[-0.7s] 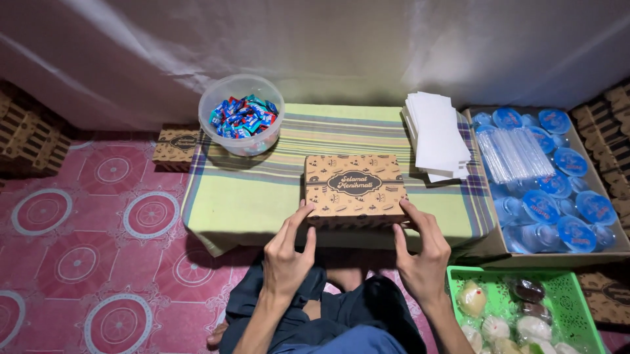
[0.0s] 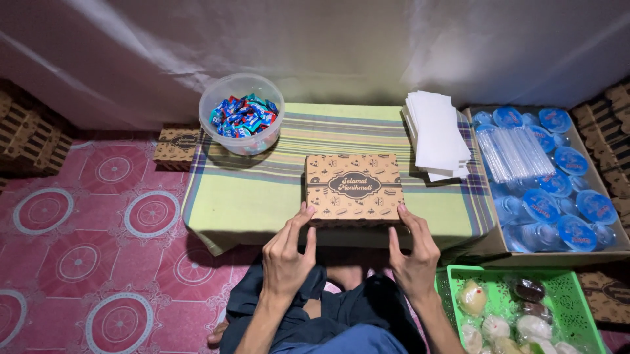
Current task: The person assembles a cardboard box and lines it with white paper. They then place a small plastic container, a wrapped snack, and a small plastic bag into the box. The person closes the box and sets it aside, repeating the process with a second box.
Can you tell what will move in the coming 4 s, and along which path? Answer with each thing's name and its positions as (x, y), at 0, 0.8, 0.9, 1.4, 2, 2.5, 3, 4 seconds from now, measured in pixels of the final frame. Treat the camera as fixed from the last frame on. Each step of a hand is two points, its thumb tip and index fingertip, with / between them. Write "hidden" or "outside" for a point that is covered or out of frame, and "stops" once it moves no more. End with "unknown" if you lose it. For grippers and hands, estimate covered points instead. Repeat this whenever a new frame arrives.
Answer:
brown printed cardboard snack box: (353, 188) (352, 189) (352, 188) (351, 190) (352, 197) (310, 198) (120, 178) (140, 205)
left hand: (306, 232)/(309, 208) (335, 184)/(330, 164) (350, 182)/(341, 154) (318, 186)/(307, 157) (307, 191)/(306, 183) (317, 237)/(242, 223) (130, 200)/(58, 215) (169, 219)/(149, 221)
right hand: (392, 232)/(400, 208) (377, 197)/(381, 172) (359, 186)/(357, 158) (371, 186)/(369, 155) (384, 203)/(399, 167) (347, 226)/(369, 181) (330, 214)/(330, 189) (324, 215)/(323, 189)

